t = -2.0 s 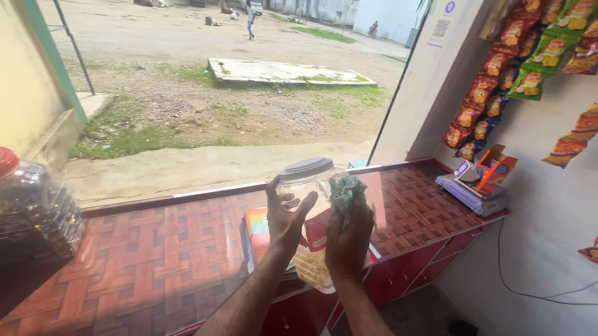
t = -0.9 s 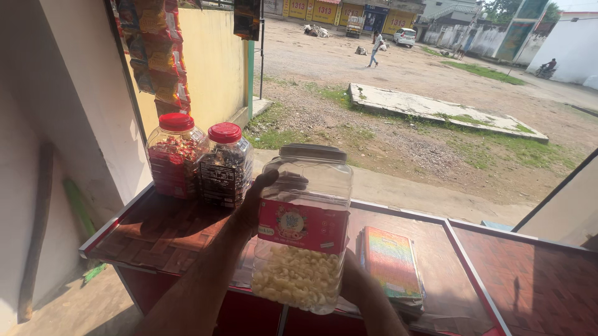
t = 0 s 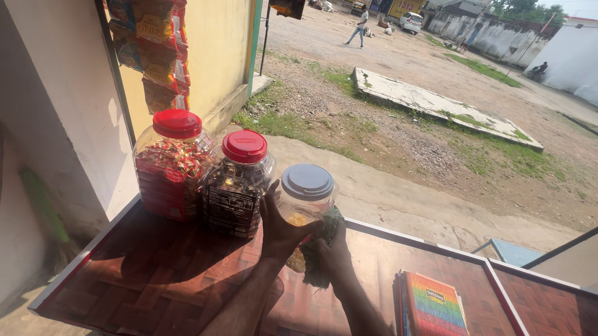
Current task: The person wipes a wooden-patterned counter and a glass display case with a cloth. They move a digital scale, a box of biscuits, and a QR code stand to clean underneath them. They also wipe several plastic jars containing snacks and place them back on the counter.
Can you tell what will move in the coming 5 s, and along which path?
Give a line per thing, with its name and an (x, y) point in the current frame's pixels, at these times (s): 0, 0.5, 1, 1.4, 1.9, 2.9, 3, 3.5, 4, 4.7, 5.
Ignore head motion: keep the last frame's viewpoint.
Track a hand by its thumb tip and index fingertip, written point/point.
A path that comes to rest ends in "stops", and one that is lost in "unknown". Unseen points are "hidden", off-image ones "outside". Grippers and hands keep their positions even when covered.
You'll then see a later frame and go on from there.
clear white-lidded jar of yellow snacks: (305, 210) (300, 215) (296, 209) (310, 201) (311, 195) (302, 201) stops
green cloth: (322, 243) (310, 261) (320, 245) (316, 249) (315, 241) (310, 241) (311, 245) (348, 285) (377, 313) outside hidden
left hand: (323, 227)/(278, 183) (293, 256)/(275, 228) (290, 250)/(268, 229) (285, 243)/(281, 242) (293, 244)/(286, 227) (293, 250)/(283, 228) (291, 249)/(282, 229) (284, 248)/(275, 234) (371, 299)/(392, 308) outside unknown
right hand: (319, 239)/(334, 216) (302, 264)/(315, 242) (313, 249)/(329, 235) (311, 257)/(324, 247) (310, 253)/(321, 246) (305, 254)/(314, 245) (305, 260)/(314, 245) (339, 293)/(343, 287) outside/(385, 303) outside unknown

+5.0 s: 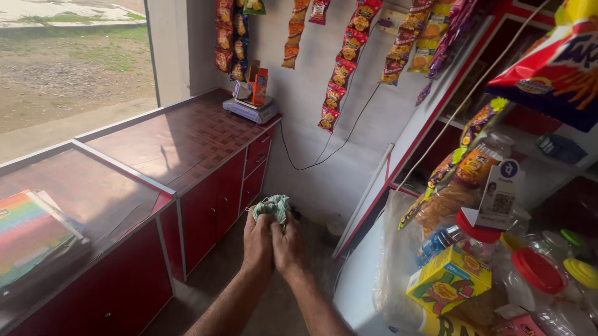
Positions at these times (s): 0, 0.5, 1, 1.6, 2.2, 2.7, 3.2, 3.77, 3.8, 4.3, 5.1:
green cloth: (273, 209) (373, 211) (409, 228) (334, 231) outside outside outside outside outside outside outside
left hand: (267, 213)/(272, 206) (359, 208)/(373, 204) (391, 212)/(402, 213) (315, 228)/(324, 225) outside outside outside outside outside outside outside
right hand: (273, 218)/(277, 206) (367, 218)/(377, 208) (410, 218)/(413, 221) (335, 230)/(334, 217) outside outside outside outside outside outside outside

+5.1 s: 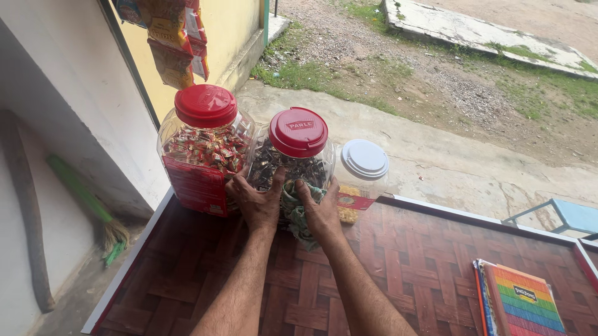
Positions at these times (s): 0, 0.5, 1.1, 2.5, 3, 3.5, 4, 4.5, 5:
green cloth: (301, 211) (321, 265) (408, 316) (430, 268) (428, 267) (451, 266) (363, 279) (232, 209) (213, 206)
red-lidded jar of dark candies: (292, 168) (301, 228) (379, 269) (399, 215) (395, 215) (424, 214) (451, 213) stops
red-lidded jar of red and gold candies: (204, 151) (204, 151) (204, 151) (204, 151) (204, 151) (204, 151) (204, 151) (199, 139) (209, 147)
left hand: (284, 171)/(246, 170) (278, 225)/(244, 228) (332, 247)/(307, 238) (367, 211)/(340, 202) (367, 210)/(338, 200) (399, 202)/(370, 192) (326, 206)/(299, 197) (180, 147)/(134, 144) (176, 157)/(161, 151)
right hand: (299, 184)/(333, 177) (325, 232)/(352, 222) (418, 283)/(430, 270) (447, 229)/(445, 221) (448, 229)/(446, 226) (476, 226)/(484, 226) (363, 257)/(375, 228) (216, 182)/(260, 152) (196, 177)/(243, 153)

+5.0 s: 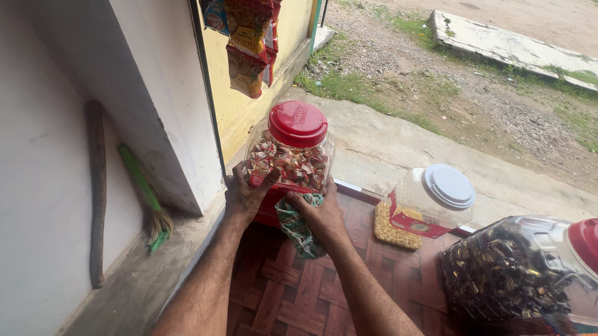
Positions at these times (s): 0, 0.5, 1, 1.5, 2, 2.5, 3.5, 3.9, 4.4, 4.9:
clear white-lidded jar of yellow snacks: (422, 208) (422, 208) (422, 208) (423, 193) (409, 195) (359, 176) (267, 148) (269, 155) stops
green cloth: (299, 224) (364, 299) outside (397, 232) (408, 207) (357, 190) (270, 183) (390, 218) outside (480, 329)
red-lidded jar of red and gold candies: (291, 163) (349, 226) (454, 291) (456, 301) (456, 301) (456, 301) (456, 301) (456, 301) (456, 300) (443, 266)
left hand: (275, 174)/(247, 163) (327, 243)/(299, 209) (424, 282)/(389, 261) (388, 232)/(379, 206) (396, 212)/(383, 178) (345, 179)/(332, 159) (248, 172)/(231, 161) (391, 276)/(377, 229) outside/(409, 260) (417, 313)/(393, 236)
right hand: (291, 195)/(328, 174) (357, 265)/(397, 242) outside (407, 205)/(468, 183) (418, 175)/(461, 189) (361, 157)/(397, 166) (270, 154)/(305, 142) (399, 191)/(416, 173) (524, 322)/(572, 306) (489, 321)/(542, 267)

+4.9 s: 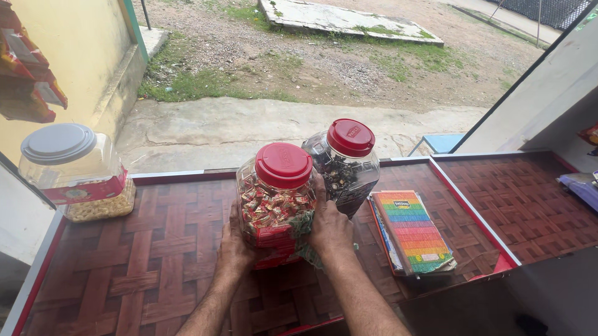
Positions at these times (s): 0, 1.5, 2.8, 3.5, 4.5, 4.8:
green cloth: (306, 237) (346, 234) (392, 178) (366, 141) (464, 133) (462, 134)
red-lidded jar of dark candies: (344, 166) (344, 166) (325, 163) (337, 161) (432, 147) (431, 148)
red-lidded jar of red and gold candies: (278, 203) (280, 161) stops
left hand: (273, 251)/(230, 199) (331, 245)/(321, 241) (353, 200)/(342, 197) (298, 176)/(297, 179) (398, 155)/(382, 155) (397, 155)/(380, 157)
right hand: (313, 228)/(324, 172) (343, 226)/(352, 214) (401, 161)/(406, 162) (354, 148)/(358, 121) (443, 142)/(454, 111) (443, 142)/(456, 110)

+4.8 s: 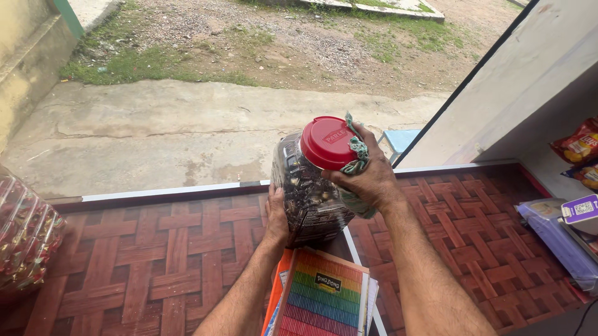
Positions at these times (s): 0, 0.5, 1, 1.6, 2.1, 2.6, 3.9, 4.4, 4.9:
green cloth: (356, 163) (257, 188) (34, 258) (23, 272) (193, 240) (267, 219) (273, 235) (249, 246) (207, 238)
red-lidded jar of dark candies: (316, 182) (330, 185) stops
red-lidded jar of red and gold candies: (25, 238) (25, 238) outside (4, 220) (161, 205) (234, 189) (240, 190) (267, 189) (238, 192)
left hand: (277, 186)/(270, 182) (233, 193)/(221, 180) outside outside (123, 188)/(100, 181) (227, 178)/(186, 164) (252, 189)/(201, 167) (252, 230)/(226, 205) (209, 228)/(201, 218)
right hand: (320, 177)/(354, 122) (249, 166)/(259, 148) outside/(31, 166) outside/(38, 157) (133, 226)/(197, 154) (225, 203)/(275, 145) (244, 201)/(290, 159) (255, 214)/(289, 206) (200, 249)/(214, 234)

